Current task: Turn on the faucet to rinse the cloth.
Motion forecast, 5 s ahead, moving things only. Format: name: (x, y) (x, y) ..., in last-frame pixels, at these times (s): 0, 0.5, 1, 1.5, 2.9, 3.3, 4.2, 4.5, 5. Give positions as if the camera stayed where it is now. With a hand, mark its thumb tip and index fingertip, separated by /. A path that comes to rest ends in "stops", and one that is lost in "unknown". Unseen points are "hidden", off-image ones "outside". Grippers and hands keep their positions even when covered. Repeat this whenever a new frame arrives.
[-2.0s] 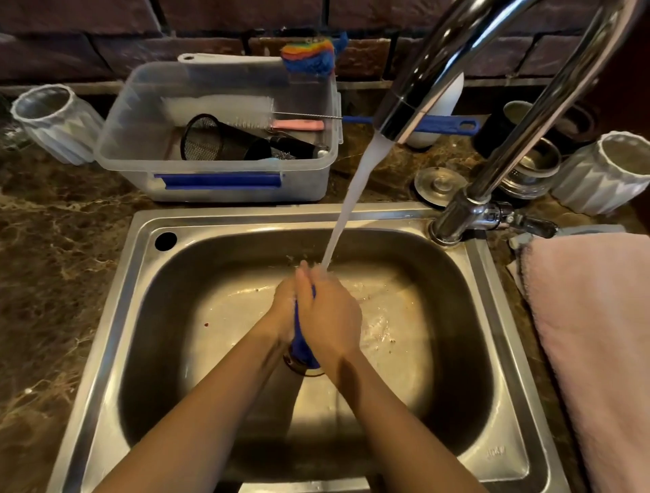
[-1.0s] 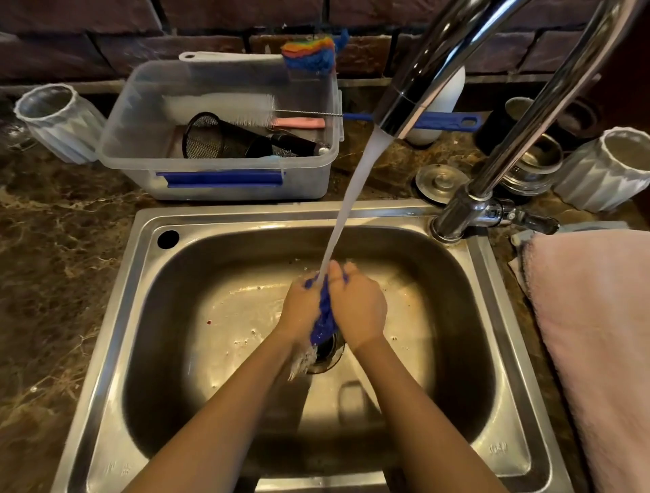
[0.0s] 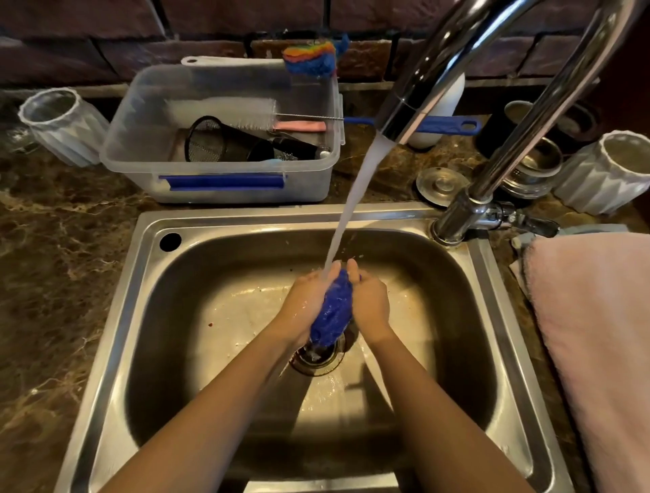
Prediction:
blue cloth: (333, 309) (333, 309) (328, 317) (317, 308) (325, 298) (316, 313) (329, 306) (321, 328) (314, 332)
left hand: (335, 261)/(345, 269) (322, 253)/(338, 272) (320, 272)/(347, 285) (319, 272)/(335, 287) (324, 277)/(328, 274) (324, 277)/(336, 286) (320, 268)/(334, 276) (329, 278)/(346, 289) (329, 272)/(345, 289)
right hand: (352, 258)/(340, 287) (330, 271)/(330, 272) (317, 271)/(332, 267) (309, 274)/(315, 285) (334, 277)/(343, 267) (312, 284)/(313, 282) (349, 267)/(339, 281) (329, 266)/(326, 280) (326, 260)/(322, 287)

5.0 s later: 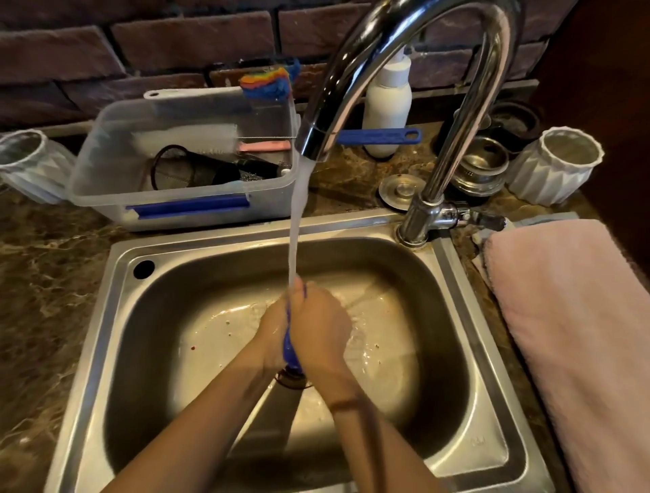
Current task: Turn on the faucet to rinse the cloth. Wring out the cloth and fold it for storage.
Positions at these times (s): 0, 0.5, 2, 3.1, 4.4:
blue cloth: (290, 344) (304, 316) (198, 338) (123, 377) (152, 367)
left hand: (302, 283)/(318, 299) (298, 287)/(309, 290) (190, 302)/(219, 303) (124, 329)/(140, 346) (142, 324)/(144, 337)
right hand: (295, 272)/(295, 299) (402, 268)/(396, 283) (179, 337)/(195, 303) (72, 430)/(115, 338) (127, 364)/(179, 317)

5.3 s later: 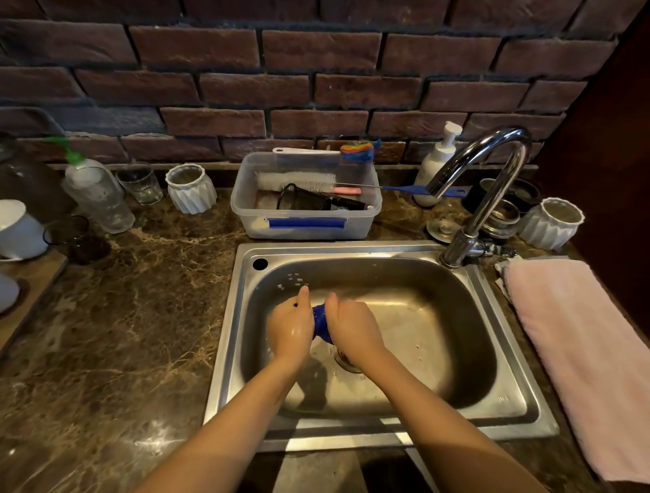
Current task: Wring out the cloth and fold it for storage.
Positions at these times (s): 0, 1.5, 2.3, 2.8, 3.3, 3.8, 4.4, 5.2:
blue cloth: (321, 321) (327, 301) (340, 314) (330, 310) (330, 306) (344, 317) (348, 337) (353, 288)
left hand: (301, 286)/(314, 314) (318, 284)/(328, 294) (337, 272)/(341, 298) (320, 286)/(323, 306) (334, 279)/(343, 302) (324, 283)/(337, 322) (329, 301)/(334, 340) (338, 250)/(337, 286)
right hand: (332, 291)/(328, 319) (331, 269)/(336, 280) (349, 299)/(341, 316) (331, 282)/(339, 274) (334, 268)/(341, 284) (352, 282)/(349, 311) (354, 317)/(353, 337) (358, 261)/(353, 289)

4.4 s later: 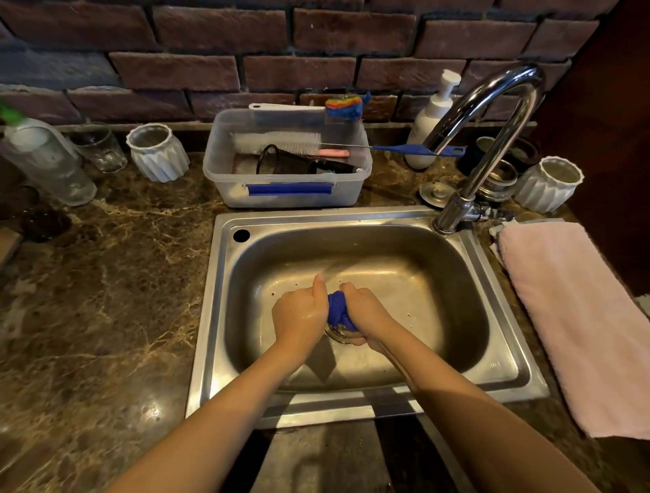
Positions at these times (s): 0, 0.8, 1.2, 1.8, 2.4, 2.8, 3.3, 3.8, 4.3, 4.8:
blue cloth: (338, 310) (343, 259) (342, 295) (305, 291) (364, 283) (306, 318) (317, 356) (282, 323) (303, 335) (269, 386)
left hand: (317, 273)/(324, 315) (324, 217)/(325, 258) (318, 240)/(319, 275) (291, 322)/(291, 299) (224, 339)/(238, 315) (339, 337)/(316, 289) (293, 345)/(291, 341) (225, 284)/(243, 297) (235, 301)/(249, 323) (270, 268)/(294, 258)
right hand: (344, 289)/(343, 311) (348, 229)/(342, 260) (334, 255)/(323, 299) (325, 269)/(322, 263) (356, 224)/(342, 183) (322, 232)/(278, 186) (280, 278)/(272, 270) (356, 283)/(352, 286) (371, 264)/(357, 265) (326, 280)/(300, 285)

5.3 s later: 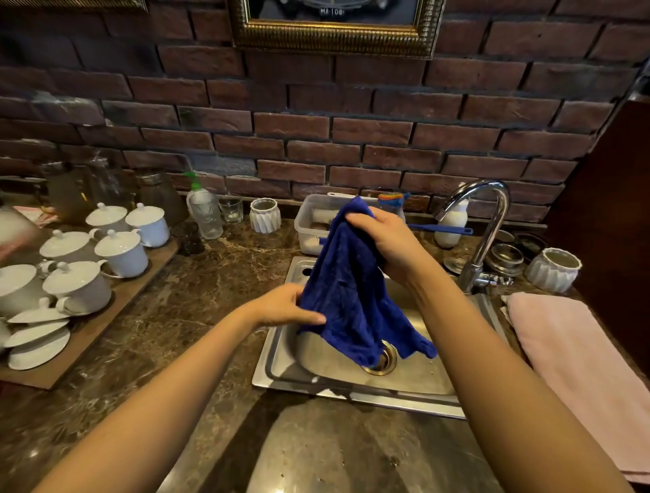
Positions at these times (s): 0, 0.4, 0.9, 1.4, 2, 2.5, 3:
blue cloth: (353, 290) (349, 286) (333, 314) (259, 310) (191, 229) (170, 325) (144, 363)
left hand: (326, 320)/(333, 308) (298, 261)/(309, 267) (320, 258)/(327, 269) (240, 251)/(244, 253) (169, 183)/(174, 179) (131, 368)/(143, 362) (123, 369)/(120, 376)
right hand: (344, 218)/(338, 221) (380, 220)/(375, 227) (350, 266)/(320, 262) (295, 235)/(291, 243) (226, 179)/(219, 174) (187, 354)/(186, 348) (175, 364)/(170, 362)

